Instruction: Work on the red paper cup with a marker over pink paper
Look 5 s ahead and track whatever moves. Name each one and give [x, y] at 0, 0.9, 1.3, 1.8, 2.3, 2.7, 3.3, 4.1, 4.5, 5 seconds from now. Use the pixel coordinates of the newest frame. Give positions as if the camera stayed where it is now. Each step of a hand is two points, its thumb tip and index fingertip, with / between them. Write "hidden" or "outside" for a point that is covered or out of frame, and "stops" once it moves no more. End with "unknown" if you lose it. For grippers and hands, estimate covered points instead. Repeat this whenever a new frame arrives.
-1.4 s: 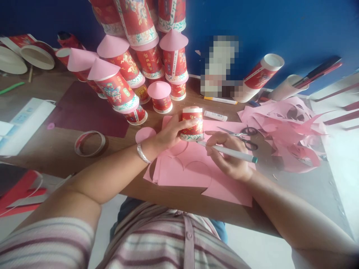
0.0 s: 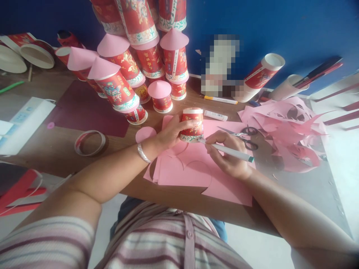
white marker with green end: [228, 151] [228, 150] [228, 150] [227, 150] [233, 147] [235, 142] [219, 141] [230, 151] [226, 153] [225, 154]
left hand: [203, 119]/[196, 122] [203, 118]/[196, 122] [203, 119]/[196, 122] [204, 120]/[197, 122] [202, 120]/[195, 122] [200, 119]/[198, 118] [195, 116]/[198, 119] [204, 118]/[192, 123] [208, 121]/[194, 123] [207, 122]/[195, 125]
right hand: [206, 144]/[207, 148] [207, 144]/[207, 148] [206, 144]/[207, 148] [205, 144]/[204, 149] [209, 142]/[211, 146] [220, 134]/[215, 132] [206, 138]/[203, 138] [210, 142]/[209, 143] [207, 144]/[207, 146] [205, 146]/[205, 148]

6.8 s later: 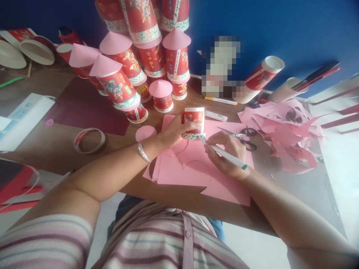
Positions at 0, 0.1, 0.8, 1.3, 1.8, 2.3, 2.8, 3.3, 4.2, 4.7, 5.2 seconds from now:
left hand: [210, 126]/[197, 122] [210, 126]/[197, 123] [210, 123]/[196, 123] [210, 123]/[195, 122] [209, 124]/[196, 123] [209, 125]/[196, 122] [209, 125]/[196, 122] [210, 125]/[195, 122] [206, 124]/[198, 123] [201, 119]/[200, 122] [204, 121]/[199, 126]

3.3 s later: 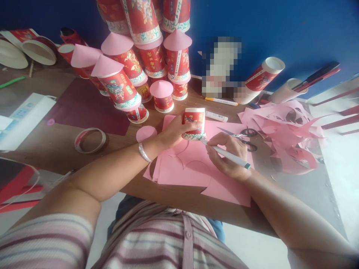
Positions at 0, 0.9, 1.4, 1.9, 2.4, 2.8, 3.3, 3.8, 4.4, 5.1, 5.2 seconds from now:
white marker with green end: [226, 154] [229, 154] [226, 156] [228, 156] [230, 151] [231, 151] [230, 152] [231, 150] [240, 145] stops
left hand: [210, 125]/[196, 122] [207, 124]/[198, 123] [202, 120]/[201, 123] [205, 121]/[199, 126] [197, 122]/[196, 124] [197, 122]/[197, 125] [200, 122]/[198, 126] [206, 128]/[203, 123] [205, 128]/[202, 124] [203, 126]/[202, 122] [201, 121]/[201, 120]
right hand: [208, 144]/[209, 150] [209, 147]/[209, 149] [206, 149]/[205, 151] [208, 148]/[206, 150] [211, 143]/[211, 145] [210, 143]/[211, 147] [211, 144]/[211, 147] [212, 143]/[213, 146] [217, 137]/[220, 141] [216, 141]/[217, 145] [217, 140]/[218, 144]

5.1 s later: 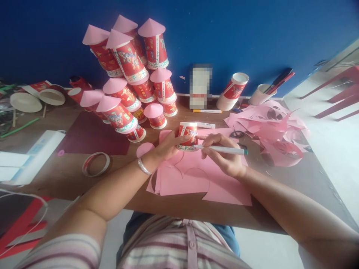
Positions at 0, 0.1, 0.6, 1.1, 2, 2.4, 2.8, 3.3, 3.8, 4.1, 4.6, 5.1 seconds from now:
white marker with green end: [222, 149] [223, 148] [221, 151] [224, 146] [216, 155] [215, 154] [219, 151] [222, 147] [223, 147] [222, 148] [219, 154] [215, 159]
left hand: [192, 136]/[192, 132] [190, 132]/[191, 131] [195, 136]/[198, 140] [195, 136]/[193, 134] [208, 148]/[197, 135] [205, 149]/[195, 135] [203, 146]/[197, 134] [196, 143]/[197, 136] [195, 141]/[197, 134] [194, 139]/[196, 136] [195, 136]/[195, 137] [201, 145]/[199, 136]
right hand: [203, 147]/[205, 150] [204, 146]/[206, 150] [202, 149]/[204, 152] [205, 143]/[207, 144] [201, 145]/[199, 149] [201, 144]/[199, 148] [203, 142]/[202, 146] [205, 138]/[207, 140] [205, 138]/[207, 141] [204, 140]/[204, 142] [202, 145]/[201, 148] [201, 149]/[198, 152]

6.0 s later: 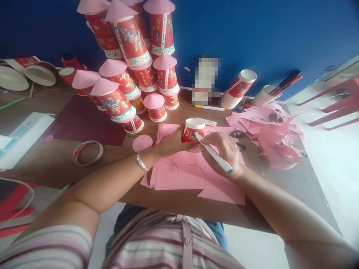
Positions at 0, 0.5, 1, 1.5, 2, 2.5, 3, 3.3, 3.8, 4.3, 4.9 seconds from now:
left hand: [203, 149]/[199, 131] [201, 148]/[198, 129] [203, 147]/[197, 130] [204, 146]/[197, 131] [199, 143]/[195, 131] [198, 141]/[195, 133] [199, 140]/[197, 134] [197, 139]/[197, 135] [194, 139]/[195, 132] [196, 138]/[196, 134] [192, 138]/[194, 131]

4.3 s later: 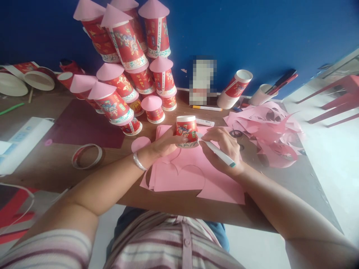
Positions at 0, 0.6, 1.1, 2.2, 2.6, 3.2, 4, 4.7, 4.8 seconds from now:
red patterned paper cup: [186, 132] [186, 132] [186, 131] [185, 128] [183, 127] stops
white marker with green end: [217, 151] [217, 151] [217, 150] [209, 151] [210, 128] [207, 97] [204, 142] [205, 139] [205, 139]
left hand: [193, 139]/[193, 135] [190, 139]/[192, 132] [189, 139]/[193, 131] [192, 135]/[191, 129] [188, 132]/[186, 125] [187, 129]/[185, 122] [191, 131]/[186, 122] [194, 133]/[188, 121] [194, 132]/[188, 121]
right hand: [203, 139]/[200, 143] [204, 138]/[201, 143] [204, 138]/[201, 143] [199, 142]/[191, 138] [204, 121]/[196, 115] [206, 95]/[198, 92] [192, 133]/[189, 132] [193, 129]/[189, 131] [193, 128]/[190, 130]

